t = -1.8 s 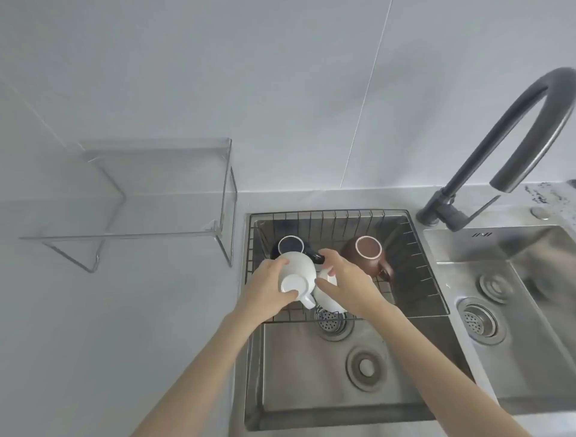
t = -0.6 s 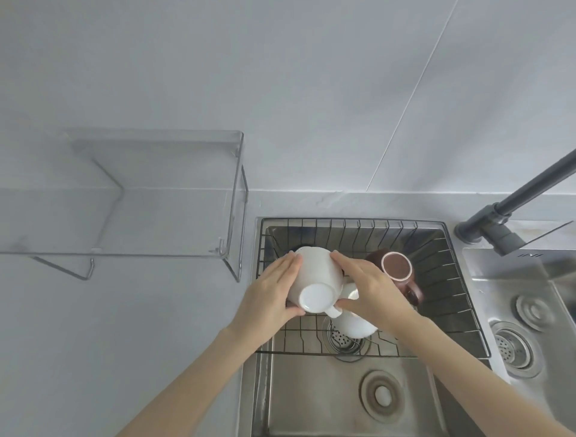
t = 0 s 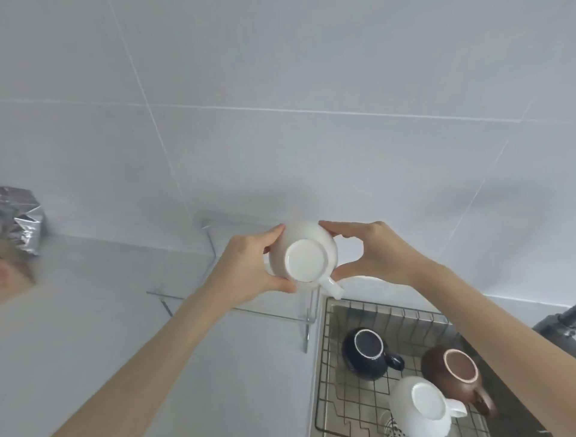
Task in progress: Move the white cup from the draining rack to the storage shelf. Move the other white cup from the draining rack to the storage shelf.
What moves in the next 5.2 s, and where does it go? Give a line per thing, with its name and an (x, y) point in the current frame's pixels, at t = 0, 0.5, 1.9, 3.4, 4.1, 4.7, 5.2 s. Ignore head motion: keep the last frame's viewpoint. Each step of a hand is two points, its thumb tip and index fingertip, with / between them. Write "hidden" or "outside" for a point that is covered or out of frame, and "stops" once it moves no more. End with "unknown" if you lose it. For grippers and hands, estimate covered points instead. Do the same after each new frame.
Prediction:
white ceramic cup: (303, 256) (218, 237) (214, 232) stops
white ceramic cup: (420, 408) hidden hidden (417, 403) (293, 280) (188, 272) (192, 270)
left hand: (297, 293)/(285, 221) (194, 251)/(206, 213) (199, 230)/(197, 220) (428, 434)/(412, 383) (282, 310)/(281, 254) (160, 291)/(173, 248) (164, 288)/(177, 248)
right hand: (327, 279)/(316, 223) (224, 240)/(220, 214) (231, 226)/(234, 208) (436, 431)/(431, 381) (303, 307)/(306, 257) (176, 283)/(191, 251) (178, 280)/(194, 249)

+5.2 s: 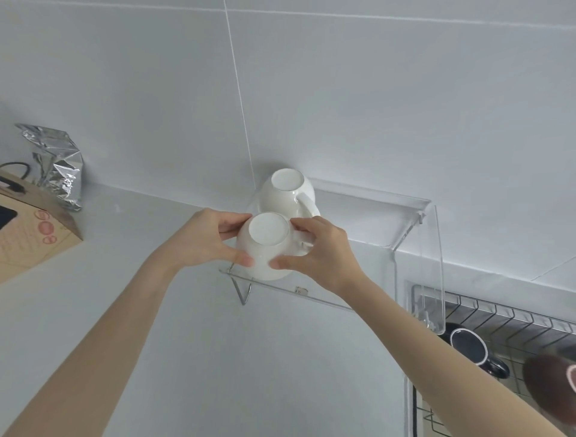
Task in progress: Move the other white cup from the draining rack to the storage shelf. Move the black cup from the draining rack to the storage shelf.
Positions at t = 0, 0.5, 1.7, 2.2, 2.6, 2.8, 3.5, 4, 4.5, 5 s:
black ceramic cup: (464, 347) (464, 347) (465, 351) (497, 337) (502, 220) (425, 200) (379, 218) (378, 216) (374, 212) (374, 212)
left hand: (253, 274)/(265, 224) (266, 273)/(263, 237) (471, 378)/(451, 317) (512, 368)/(486, 300) (525, 252)/(502, 186) (439, 225)/(431, 181) (395, 233)/(383, 201) (394, 237)/(377, 199) outside outside/(555, 354)
right hand: (270, 265)/(283, 225) (272, 267)/(293, 213) (487, 380)/(485, 346) (526, 369)/(521, 327) (542, 250)/(528, 207) (454, 217)/(450, 195) (403, 226)/(393, 208) (416, 220)/(408, 196) outside outside

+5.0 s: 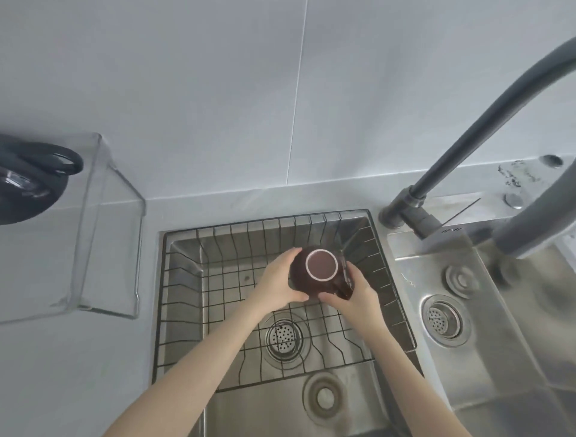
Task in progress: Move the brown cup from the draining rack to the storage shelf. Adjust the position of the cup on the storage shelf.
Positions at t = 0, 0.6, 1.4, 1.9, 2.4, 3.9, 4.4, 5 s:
black ceramic cup: (23, 180) (23, 180) (23, 180) (23, 180) (23, 180) outside outside outside
brown ceramic cup: (318, 272) (313, 266) outside outside (6, 254) (17, 264) stops
left hand: (312, 299)/(300, 247) (313, 300)/(294, 245) outside outside outside outside outside outside
right hand: (319, 297)/(341, 262) (315, 291)/(333, 252) outside outside outside (55, 164)/(48, 142) outside outside

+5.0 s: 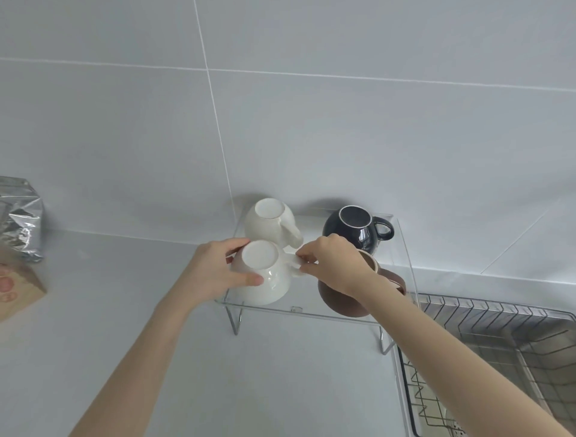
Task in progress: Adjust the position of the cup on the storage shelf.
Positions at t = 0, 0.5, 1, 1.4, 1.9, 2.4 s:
left hand: (266, 288)/(261, 244) (256, 291)/(264, 252) (256, 226)/(250, 199) (261, 238)/(271, 204) (271, 231)/(264, 216) (272, 232)/(264, 219)
right hand: (305, 265)/(309, 271) (300, 273)/(301, 272) (301, 224)/(301, 211) (302, 236)/(299, 234) (306, 222)/(298, 218) (306, 223)/(299, 218)

